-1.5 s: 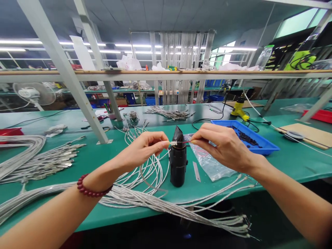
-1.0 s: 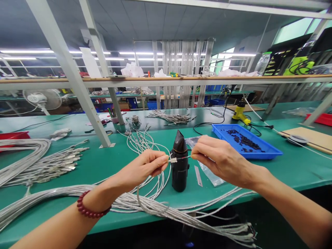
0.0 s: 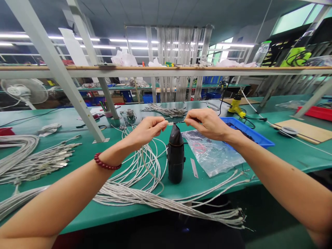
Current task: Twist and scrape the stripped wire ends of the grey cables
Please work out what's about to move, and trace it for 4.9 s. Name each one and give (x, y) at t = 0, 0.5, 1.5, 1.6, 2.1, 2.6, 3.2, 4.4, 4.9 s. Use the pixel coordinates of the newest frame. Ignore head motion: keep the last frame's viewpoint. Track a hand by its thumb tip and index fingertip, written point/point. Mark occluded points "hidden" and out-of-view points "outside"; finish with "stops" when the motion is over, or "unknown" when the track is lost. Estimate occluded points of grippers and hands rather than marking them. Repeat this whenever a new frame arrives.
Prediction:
grey braided cable: (170, 124) (170, 125) (134, 135) hidden hidden hidden hidden hidden hidden
grey braided cable: hidden hidden hidden hidden hidden (195, 198) (264, 200) (228, 202) (227, 205)
left hand: (171, 122)/(161, 132) (171, 126)/(166, 131) (137, 131)/(136, 130) (142, 140)/(141, 140) (181, 196)/(180, 198) (184, 196)/(187, 195) (215, 218)/(220, 193) (230, 203)/(235, 213) (226, 208)/(230, 204)
right hand: (185, 121)/(190, 127) (186, 122)/(188, 125) (238, 191)/(236, 186) (237, 198)/(235, 194) (205, 193)/(204, 195) (193, 198)/(192, 192) (265, 195)/(255, 197) (235, 194)/(228, 195) (233, 194)/(223, 201)

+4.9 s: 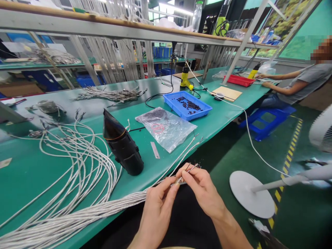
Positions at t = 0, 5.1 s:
right hand: (182, 171)/(175, 180) (167, 124)/(168, 119)

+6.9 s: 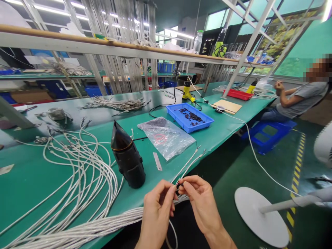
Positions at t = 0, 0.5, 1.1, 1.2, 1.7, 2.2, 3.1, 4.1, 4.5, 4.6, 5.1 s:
right hand: (183, 181)/(182, 180) (183, 184)/(184, 177) (180, 185)/(183, 181) stops

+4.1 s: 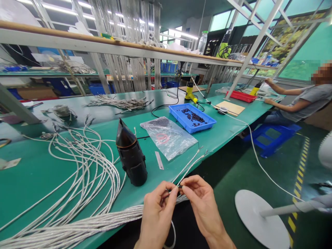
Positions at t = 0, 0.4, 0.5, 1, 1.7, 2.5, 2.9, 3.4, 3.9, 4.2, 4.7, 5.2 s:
grey braided cable: (174, 192) (174, 193) (174, 192) (175, 193) (175, 191) (177, 193) (177, 193) (177, 191) (175, 192) (175, 191) (176, 192) (184, 197)
small black heat-shrink sleeve: (180, 187) (180, 185) (180, 185) (180, 186) (182, 187) (182, 190) (182, 192) (182, 191) (180, 189) (179, 187) (184, 187) (191, 187)
left hand: (179, 188)/(179, 197) (179, 190)/(179, 200) (178, 190)/(179, 200) (180, 189)/(180, 201) (180, 186)/(179, 199) (180, 187)/(181, 203) (180, 188)/(180, 204) (179, 189)/(181, 201) (177, 188)/(179, 199) (177, 188)/(181, 194) (180, 187)/(176, 180) (191, 201)/(190, 206)
right hand: (183, 186)/(184, 183) (183, 186)/(185, 185) (183, 186)/(185, 186) (183, 185)/(184, 184) (185, 184)/(185, 182) (184, 188)/(185, 185) (185, 189)/(184, 185) (184, 188)/(183, 183) (182, 187)/(182, 182) (181, 186)/(181, 184) (179, 186)/(182, 175) (193, 177)/(195, 169)

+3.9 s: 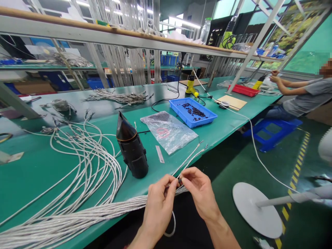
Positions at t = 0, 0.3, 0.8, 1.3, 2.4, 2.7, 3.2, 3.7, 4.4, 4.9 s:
grey braided cable: (175, 184) (175, 183) (176, 184) (184, 188) (174, 188) (174, 189) (174, 191) (168, 194) (124, 221) (108, 230)
small black heat-shrink sleeve: (180, 181) (179, 179) (185, 179) (191, 179) (178, 180) (178, 182) (178, 186) (178, 185) (140, 211) (125, 221)
left hand: (178, 180)/(179, 190) (177, 180)/(181, 186) (180, 179)/(176, 173) (191, 192)/(190, 196) (173, 191)/(176, 196) (176, 189)/(177, 203) (177, 189)/(175, 209) (171, 189)/(171, 206) (133, 214)/outside (118, 221)/outside
right hand: (182, 179)/(182, 175) (182, 178)/(182, 176) (179, 178)/(182, 168) (193, 170)/(196, 162) (179, 180)/(180, 174) (180, 181)/(181, 174) (177, 183)/(178, 172) (183, 179)/(182, 165) (150, 206)/(153, 207) (132, 225)/(132, 217)

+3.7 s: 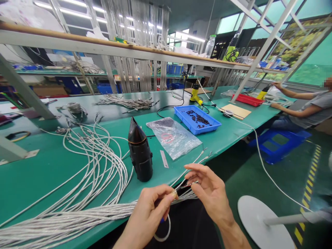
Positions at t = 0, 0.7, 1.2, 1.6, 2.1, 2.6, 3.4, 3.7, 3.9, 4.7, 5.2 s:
grey braided cable: (174, 196) (138, 213) (129, 216) (130, 207) (128, 203) (119, 185) (116, 121) (120, 121) stops
small black heat-shrink sleeve: (184, 187) (152, 206) (144, 210) (143, 201) (142, 197) (135, 177) (128, 117) (131, 119) stops
left hand: (177, 191)/(176, 208) (147, 207)/(126, 245) (139, 208)/(116, 247) (141, 202)/(120, 232) (138, 198)/(117, 227) (126, 182)/(117, 213) (122, 118)/(110, 133) (127, 121)/(112, 133) (127, 122)/(116, 134) (127, 121)/(115, 133) (127, 124)/(112, 131)
right hand: (190, 182)/(189, 168) (162, 201)/(164, 204) (150, 212)/(148, 208) (148, 203)/(145, 200) (143, 196)/(143, 199) (149, 174)/(150, 177) (139, 115)/(141, 119) (141, 117)/(144, 121) stops

